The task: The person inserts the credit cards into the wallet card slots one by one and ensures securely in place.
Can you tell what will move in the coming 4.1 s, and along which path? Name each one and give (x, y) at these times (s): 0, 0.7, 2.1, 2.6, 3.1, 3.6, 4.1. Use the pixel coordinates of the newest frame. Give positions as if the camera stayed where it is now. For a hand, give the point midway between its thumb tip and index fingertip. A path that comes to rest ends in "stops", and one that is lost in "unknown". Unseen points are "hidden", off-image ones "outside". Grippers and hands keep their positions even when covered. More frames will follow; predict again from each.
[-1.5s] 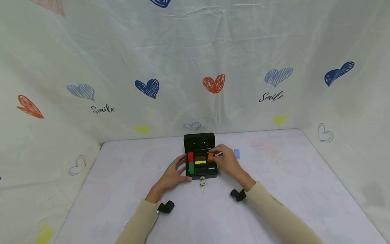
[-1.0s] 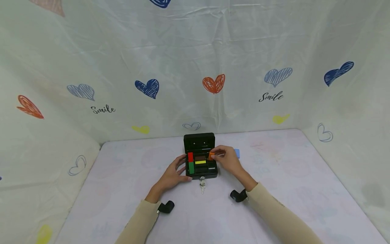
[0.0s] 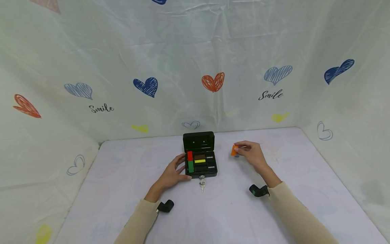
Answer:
orange block: (235, 150) (246, 151) stops
right hand: (234, 148) (246, 148) (244, 148) (243, 149) (244, 148) (239, 148) (227, 153)

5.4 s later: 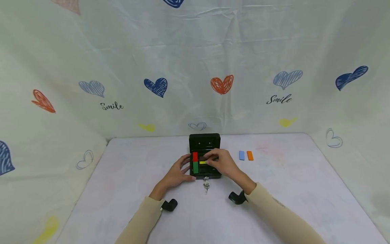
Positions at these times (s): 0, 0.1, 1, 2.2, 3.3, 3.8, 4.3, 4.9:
green block: (196, 167) (196, 167) (196, 167) (195, 168) (214, 161) (230, 157) (247, 155) (257, 156)
right hand: (204, 161) (203, 161) (196, 164) (193, 168) (214, 157) (230, 154) (247, 152) (257, 153)

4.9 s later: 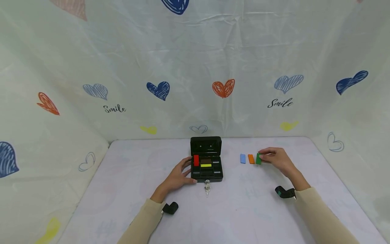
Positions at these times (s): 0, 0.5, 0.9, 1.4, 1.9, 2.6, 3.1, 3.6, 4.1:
right hand: (258, 156) (261, 158) (260, 156) (259, 157) (259, 154) (242, 153) (226, 156) (212, 158) (203, 160)

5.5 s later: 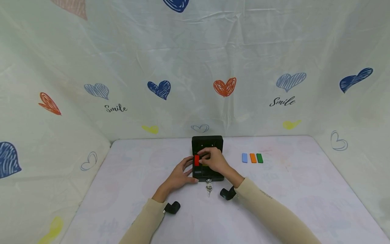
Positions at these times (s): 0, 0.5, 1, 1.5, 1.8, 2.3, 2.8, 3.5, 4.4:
red block: (197, 161) (197, 160) (207, 156) (224, 154) (235, 154) (253, 155) (264, 156) (267, 158) (267, 158)
right hand: (197, 159) (194, 161) (205, 155) (224, 152) (235, 152) (254, 152) (265, 153) (268, 155) (268, 155)

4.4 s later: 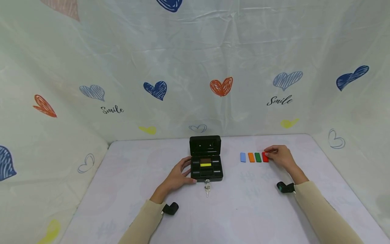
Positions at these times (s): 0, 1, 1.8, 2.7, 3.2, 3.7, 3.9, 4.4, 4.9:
right hand: (266, 154) (249, 152) (225, 160) (203, 162) stops

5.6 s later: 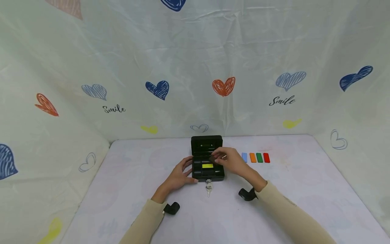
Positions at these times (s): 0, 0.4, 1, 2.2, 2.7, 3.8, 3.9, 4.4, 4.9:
brown block: (214, 159) (229, 159) (249, 156) (274, 157) stops
right hand: (213, 159) (228, 159) (249, 155) (276, 157) (277, 157) (266, 153) (261, 154) (237, 157) (222, 157)

